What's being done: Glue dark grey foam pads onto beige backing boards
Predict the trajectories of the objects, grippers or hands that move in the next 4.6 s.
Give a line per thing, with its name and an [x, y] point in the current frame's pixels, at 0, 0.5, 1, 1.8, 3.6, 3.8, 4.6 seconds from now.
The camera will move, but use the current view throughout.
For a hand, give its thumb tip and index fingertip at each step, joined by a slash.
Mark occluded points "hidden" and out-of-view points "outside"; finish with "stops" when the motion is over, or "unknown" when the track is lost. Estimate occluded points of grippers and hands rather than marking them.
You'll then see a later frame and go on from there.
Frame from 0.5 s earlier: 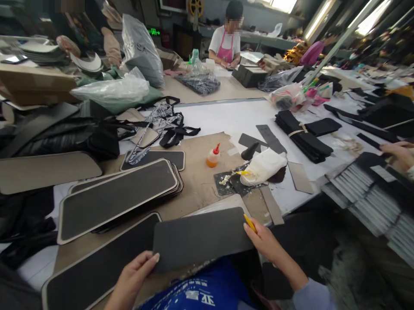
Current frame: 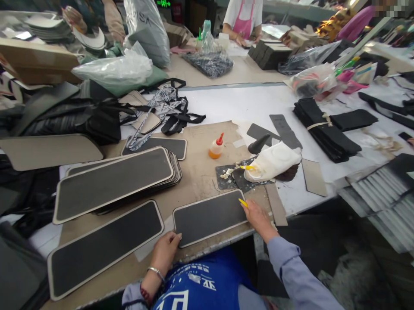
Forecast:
dark grey foam pad: [210, 217] [212, 216] [211, 217] [212, 216] [212, 219] [210, 219] [102, 251]
beige backing board: [210, 219] [210, 219] [210, 219] [210, 219] [211, 221] [209, 220] [80, 265]
yellow glue brush: [243, 203] [245, 202] [246, 203] [246, 203] [252, 208] [251, 208] [164, 218]
right hand: [244, 205]/[245, 207] [244, 206]/[245, 208] [244, 205]/[246, 206] [243, 205]/[245, 206] [244, 210]/[250, 216] [245, 214]/[251, 219] [156, 224]/[163, 226]

